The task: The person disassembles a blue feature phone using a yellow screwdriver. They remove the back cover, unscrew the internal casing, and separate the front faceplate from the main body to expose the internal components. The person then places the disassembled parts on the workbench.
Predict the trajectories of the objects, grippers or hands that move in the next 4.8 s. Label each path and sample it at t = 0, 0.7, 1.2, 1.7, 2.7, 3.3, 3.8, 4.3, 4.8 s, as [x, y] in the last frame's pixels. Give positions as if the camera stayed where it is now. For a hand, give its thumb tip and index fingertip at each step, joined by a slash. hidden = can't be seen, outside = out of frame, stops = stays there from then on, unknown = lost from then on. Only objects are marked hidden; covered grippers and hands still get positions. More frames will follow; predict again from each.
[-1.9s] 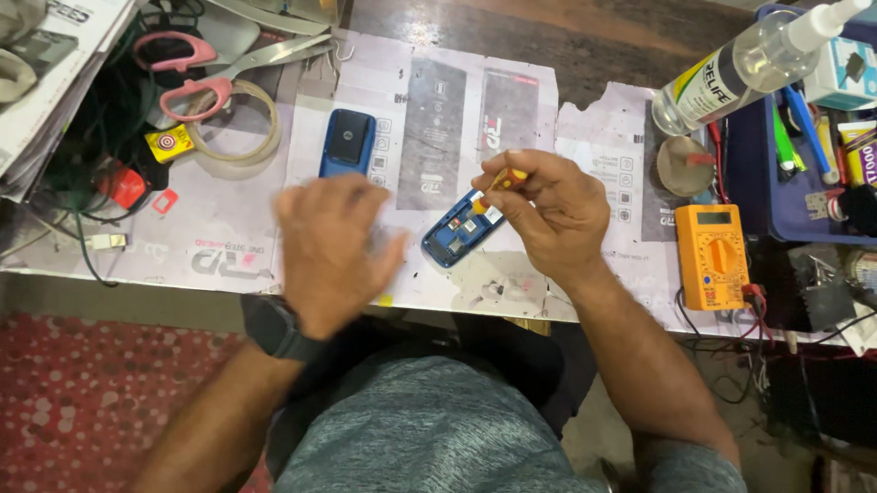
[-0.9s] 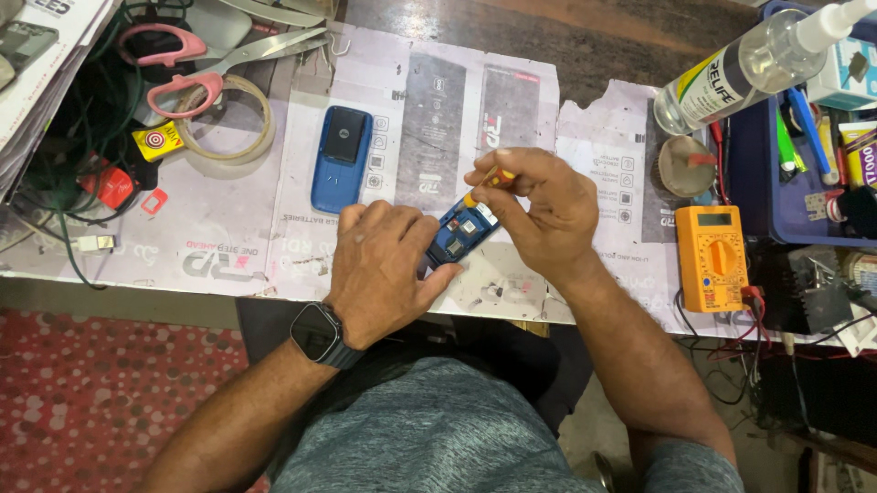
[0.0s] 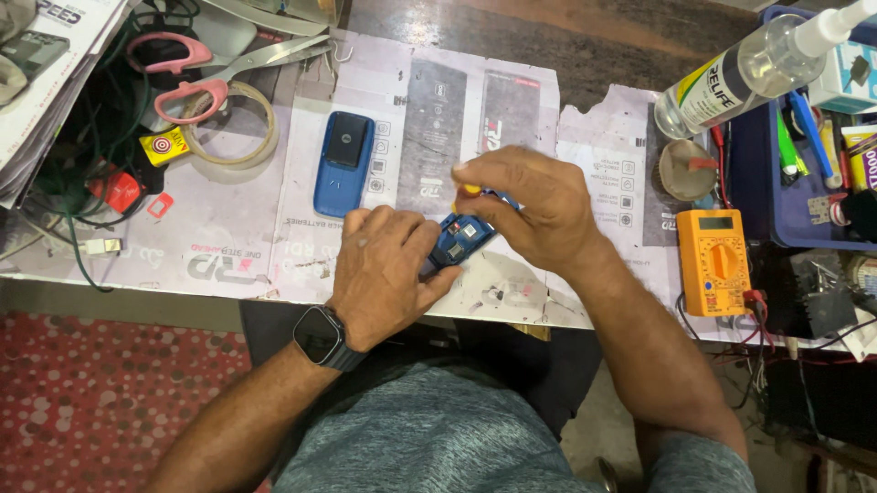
blue feature phone body with open back: [466, 234] [464, 236] [461, 234] [463, 233] [458, 231] [454, 219] [455, 220] [462, 217] [464, 219]
right hand: [457, 205]/[456, 167] [458, 212]/[458, 173] [458, 208]/[455, 173] [467, 212]/[466, 172] [462, 207]/[455, 170] [460, 200]/[453, 157] [460, 199]/[455, 158] [468, 191]/[458, 151] [461, 196]/[456, 158]

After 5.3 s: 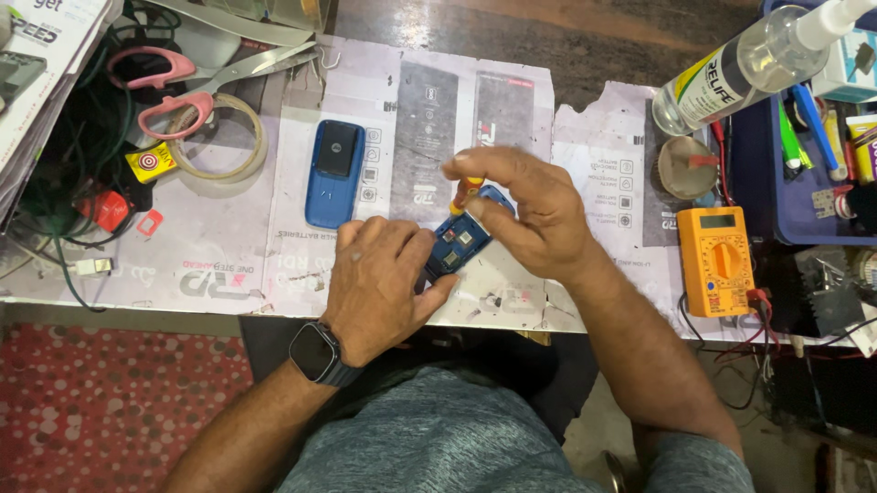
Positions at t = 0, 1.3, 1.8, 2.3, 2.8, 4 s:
yellow and red screwdriver: [465, 193] [480, 187] [499, 193] [453, 238] [446, 234] [417, 229]
blue feature phone body with open back: [465, 234] [466, 241] [458, 247] [441, 258] [438, 258] [440, 243]
left hand: [453, 282]/[433, 243] [452, 239]/[440, 221] [352, 224]/[342, 191] [441, 288]/[395, 203] [442, 287]/[388, 202] [448, 267]/[376, 177]
right hand: [471, 205]/[463, 163] [491, 199]/[490, 156] [501, 199]/[514, 155] [449, 248]/[465, 206] [445, 246]/[455, 206] [426, 237]/[420, 207]

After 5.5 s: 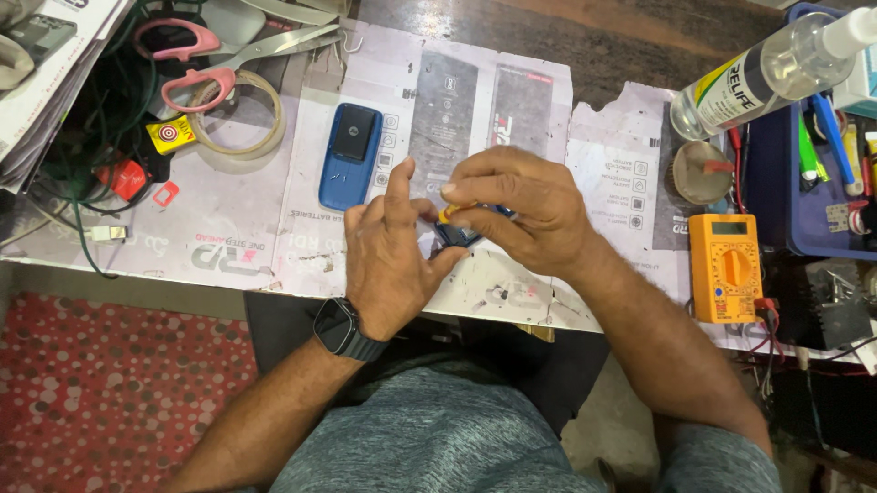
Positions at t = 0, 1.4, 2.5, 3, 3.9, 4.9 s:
yellow and red screwdriver: [449, 211] [457, 207] [462, 202] [479, 193] [498, 225] [474, 252]
left hand: [463, 255]/[406, 159] [464, 255]/[408, 159] [457, 257]/[418, 174] [433, 236]/[421, 180] [434, 224]/[438, 191] [347, 181]/[350, 152]
right hand: [453, 223]/[448, 192] [455, 226]/[447, 188] [466, 211]/[457, 170] [482, 204]/[481, 157] [497, 232]/[514, 193] [469, 261]/[482, 230]

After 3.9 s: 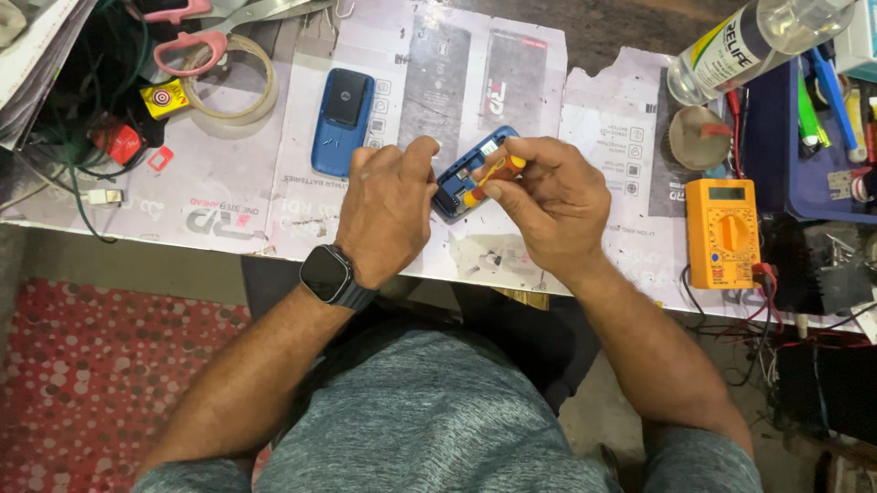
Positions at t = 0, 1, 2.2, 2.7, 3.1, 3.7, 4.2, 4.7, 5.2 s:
yellow and red screwdriver: [495, 179] [471, 203] [458, 200] [463, 203] [468, 202] [466, 205] [469, 205] [473, 193] [468, 196]
blue feature phone body with open back: [473, 175] [467, 171] [470, 152] [472, 162] [469, 164] [469, 161] [472, 161] [467, 154] [467, 149]
left hand: [433, 186]/[435, 150] [346, 141]/[348, 109] [438, 218]/[443, 187] [444, 223]/[448, 186] [443, 226]/[449, 186] [444, 224]/[445, 186] [444, 223]/[449, 184] [440, 218]/[443, 181] [440, 216]/[440, 179]
right hand: [494, 188]/[511, 145] [467, 215]/[479, 177] [466, 222]/[459, 181] [467, 216]/[456, 178] [473, 209]/[457, 168] [466, 222]/[459, 183] [466, 219]/[456, 181] [477, 206]/[467, 168] [472, 212]/[464, 175]

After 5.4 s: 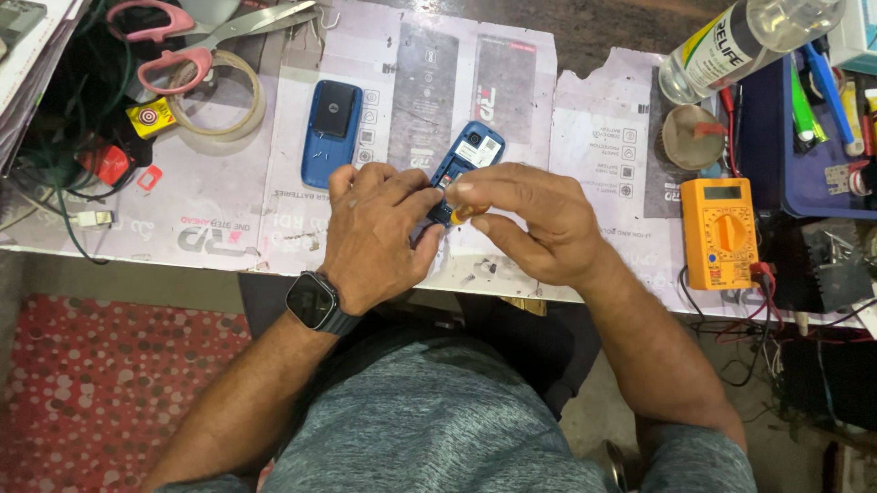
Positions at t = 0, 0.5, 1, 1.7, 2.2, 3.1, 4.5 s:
yellow and red screwdriver: [466, 212] [461, 216] [465, 213] [467, 208] [473, 196] [537, 171] [568, 123]
blue feature phone body with open back: [463, 167] [460, 170] [461, 170] [462, 173] [460, 171] [474, 201] [472, 180]
left hand: [438, 231]/[438, 194] [435, 235]/[437, 198] [435, 237]/[437, 199] [436, 236]/[438, 199] [441, 234]/[433, 218] [434, 452]/[452, 377] [470, 226]/[473, 171]
right hand: [473, 221]/[463, 191] [474, 223]/[459, 197] [476, 221]/[461, 191] [476, 215]/[468, 179] [485, 206]/[488, 165] [543, 181]/[561, 138] [558, 131]/[599, 86]

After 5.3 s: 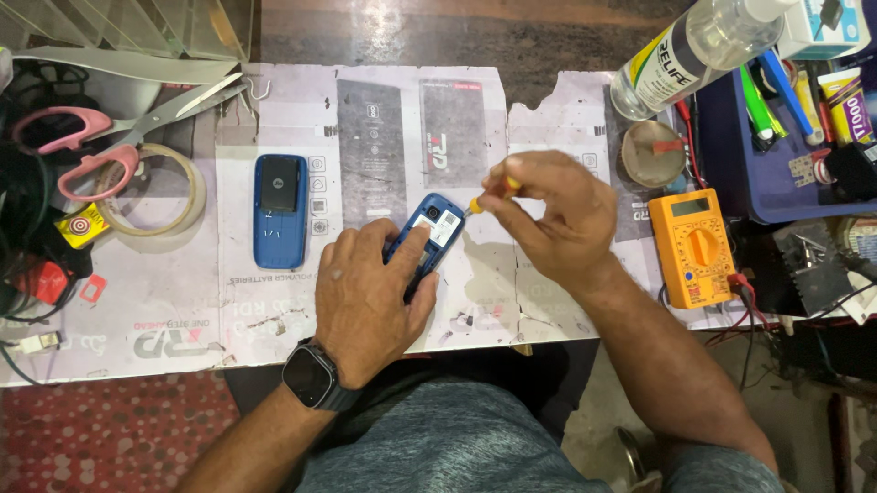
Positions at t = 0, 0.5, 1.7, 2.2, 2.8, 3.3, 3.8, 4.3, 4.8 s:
yellow and red screwdriver: [493, 193] [513, 174] [458, 199] [468, 204] [462, 194] [459, 189] [471, 184] [462, 188] [462, 182]
blue feature phone body with open back: [425, 240] [428, 240] [435, 257] [433, 258] [432, 249] stops
left hand: [432, 278]/[424, 226] [430, 279]/[426, 230] [437, 292]/[435, 246] [437, 295]/[432, 254] [435, 287]/[432, 240] stops
right hand: [486, 197]/[510, 163] [525, 175]/[551, 140] [455, 204]/[456, 171] [473, 209]/[475, 178] [461, 197]/[461, 166] [451, 201]/[457, 160] [460, 187]/[473, 151] [461, 191]/[460, 155] [462, 182]/[458, 144]

